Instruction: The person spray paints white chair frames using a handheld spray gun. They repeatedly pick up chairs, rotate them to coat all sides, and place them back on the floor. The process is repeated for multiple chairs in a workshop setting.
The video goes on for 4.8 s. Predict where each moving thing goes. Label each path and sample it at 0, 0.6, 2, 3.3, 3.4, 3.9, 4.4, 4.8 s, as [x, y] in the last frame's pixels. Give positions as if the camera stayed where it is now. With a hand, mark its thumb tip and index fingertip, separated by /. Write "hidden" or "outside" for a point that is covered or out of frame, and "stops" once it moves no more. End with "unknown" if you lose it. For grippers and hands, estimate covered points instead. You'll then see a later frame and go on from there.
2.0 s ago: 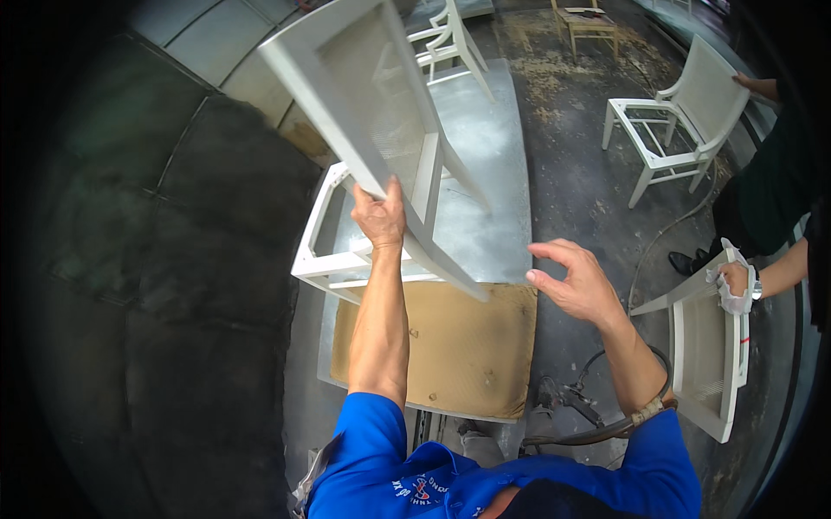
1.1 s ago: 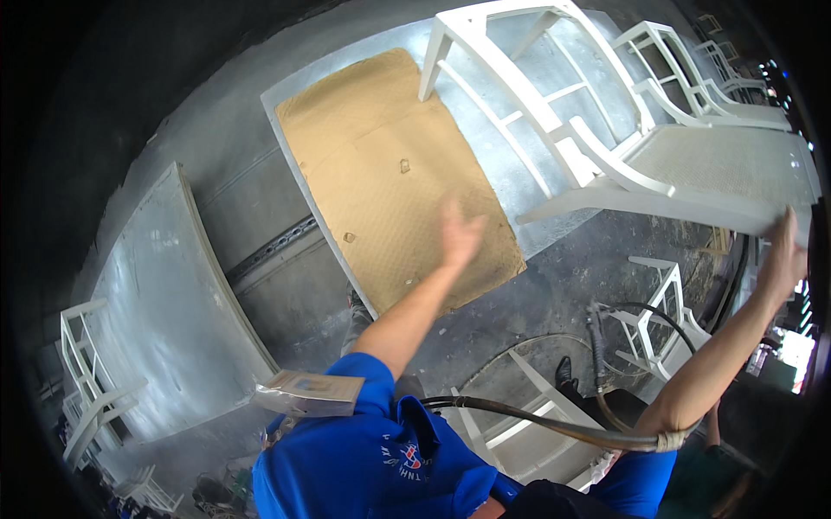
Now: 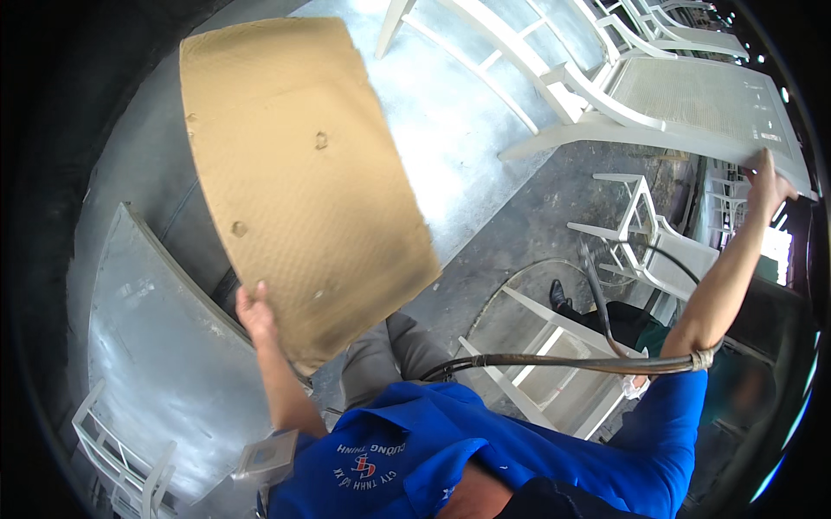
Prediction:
white cane-back armchair: [610, 84] [559, 73] [520, 134] stops
brown cardboard sheet: [309, 192] [213, 304] [142, 472] outside outside [140, 455] [150, 447] [150, 447]
left hand: [263, 285]/[258, 282] [269, 415]/[266, 415] outside outside outside [157, 491]/[154, 489] [192, 507]/[181, 495] outside
right hand: [763, 143]/[777, 162] [674, 139]/[683, 130] [256, 500]/[236, 478] [164, 506]/[150, 495] [165, 505]/[150, 495] outside/[161, 518] outside/[164, 516] [218, 464]/[212, 454]

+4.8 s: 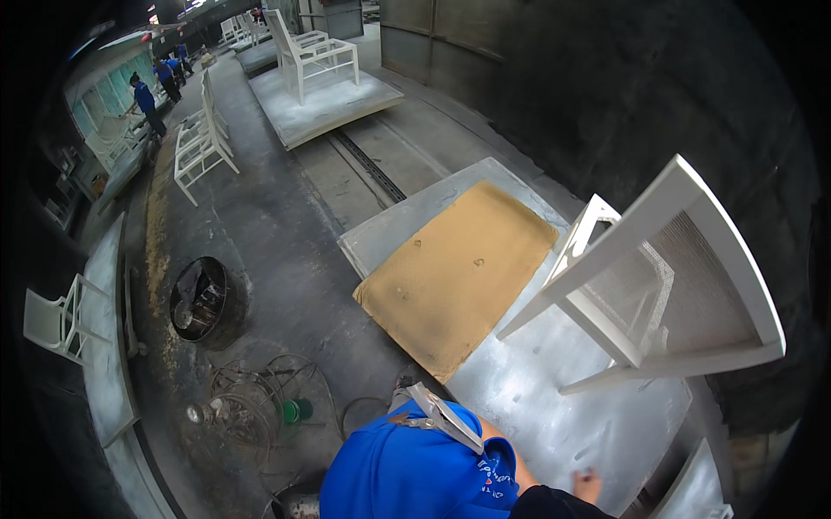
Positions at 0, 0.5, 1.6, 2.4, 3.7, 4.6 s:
white cane-back armchair: [630, 285] [630, 285] [630, 285] [630, 285] [570, 268] [554, 263]
spray gun with hose: hidden hidden [642, 513] hidden [705, 457] [641, 334]
left hand: [538, 516]/[552, 509] outside/[550, 518] outside outside [578, 54]/[560, 75] [565, 54]/[555, 76]
right hand: [572, 477]/[584, 471] [538, 459]/[541, 463] [659, 516]/[663, 508] unknown

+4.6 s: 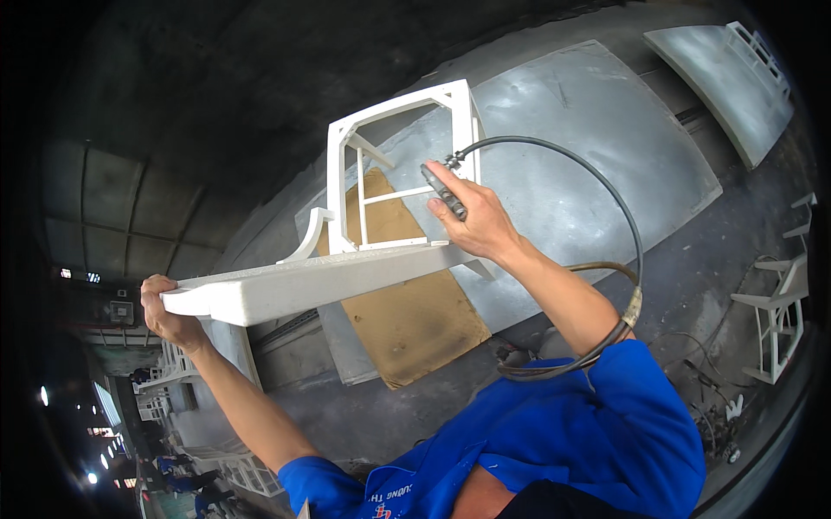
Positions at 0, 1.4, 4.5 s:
white cane-back armchair: [370, 240] [379, 269] [428, 121]
spray gun with hose: [445, 189] [429, 123] [403, 158]
left hand: [148, 296]/[170, 289] [194, 397]/[203, 390] [106, 358]/[100, 336]
right hand: [431, 205]/[429, 165] [423, 135]/[407, 112] [387, 162]/[406, 137]

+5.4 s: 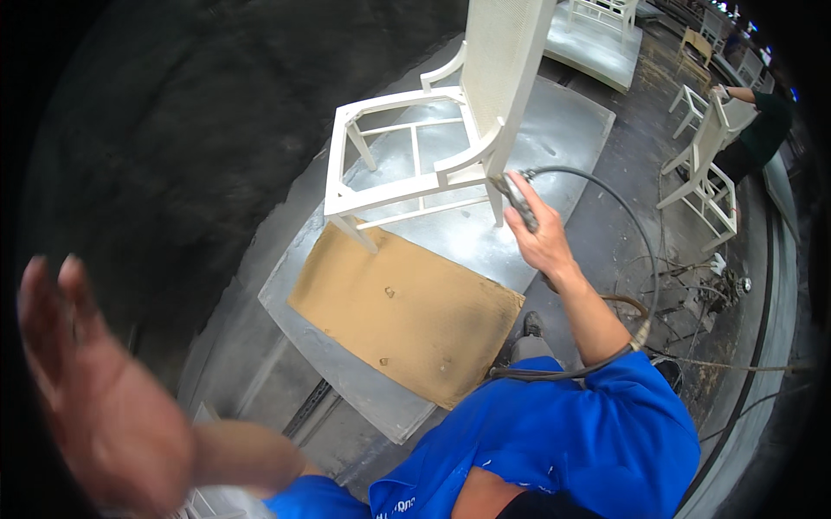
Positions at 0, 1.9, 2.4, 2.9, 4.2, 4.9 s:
white cane-back armchair: [448, 130] [436, 268] [423, 291] [449, 289] [424, 280] [420, 271]
spray gun with hose: [517, 200] hidden hidden hidden hidden [438, 234]
right hand: [507, 212]/[512, 175] [575, 223]/[545, 191] [536, 234]/[509, 190] [534, 244]/[505, 207] [431, 198]/[440, 198] [452, 141]/[443, 157]

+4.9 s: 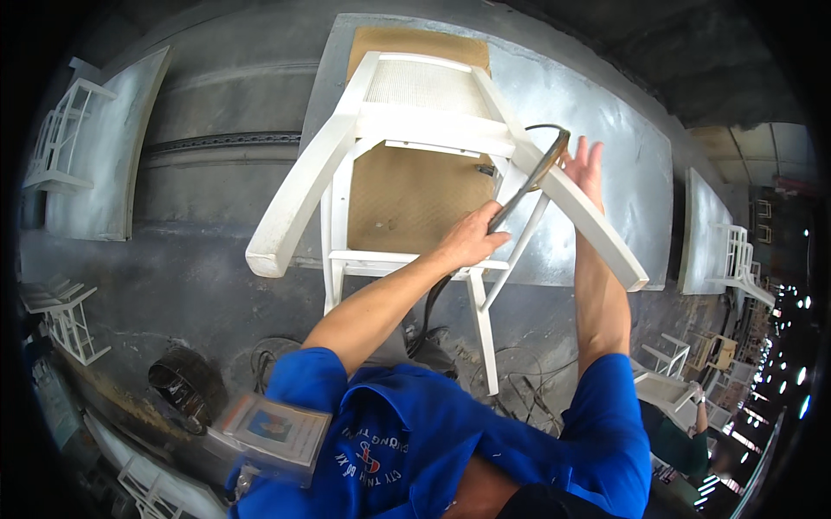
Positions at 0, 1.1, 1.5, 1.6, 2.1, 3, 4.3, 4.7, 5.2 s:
spray gun with hose: [491, 170] hidden hidden hidden hidden hidden [405, 72] [449, 71] [421, 68]
left hand: [507, 237]/[499, 213] [611, 488]/[611, 472] [587, 515]/[590, 503] [583, 516]/[587, 505] [569, 515]/[577, 505] [442, 378]/[445, 365] [382, 354]/[383, 337] [387, 354]/[387, 336] [391, 355]/[393, 338]
right hand: [604, 144]/[572, 135] [555, 345]/[562, 340] [543, 376]/[545, 376] [541, 377]/[541, 378] [557, 374]/[544, 375] unknown

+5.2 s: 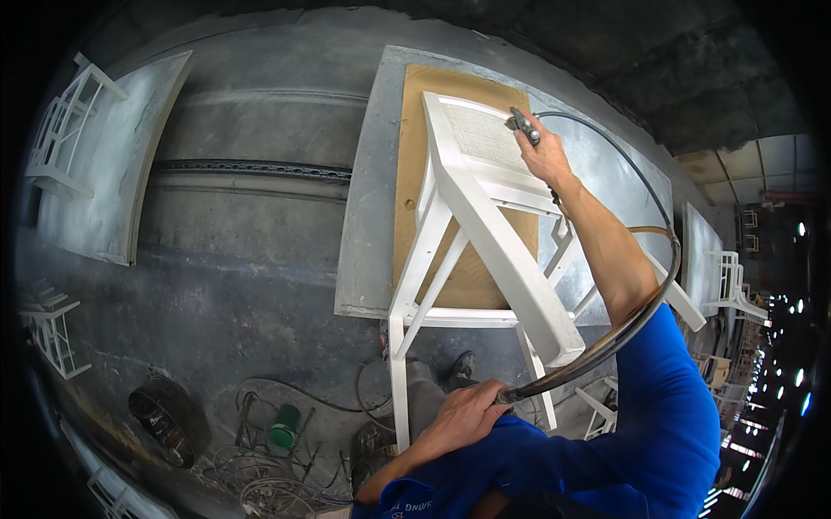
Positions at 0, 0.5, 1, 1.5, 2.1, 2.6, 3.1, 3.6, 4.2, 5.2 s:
spray gun with hose: [525, 127] [518, 120] [593, 91] hidden hidden hidden hidden hidden [726, 414] [617, 390]
left hand: [507, 406]/[505, 390] [504, 410]/[500, 394] [513, 416]/[513, 398] [643, 425]/[672, 412] unknown
right hand: [517, 133]/[519, 111] [508, 128]/[511, 104] [582, 93]/[590, 69] unknown

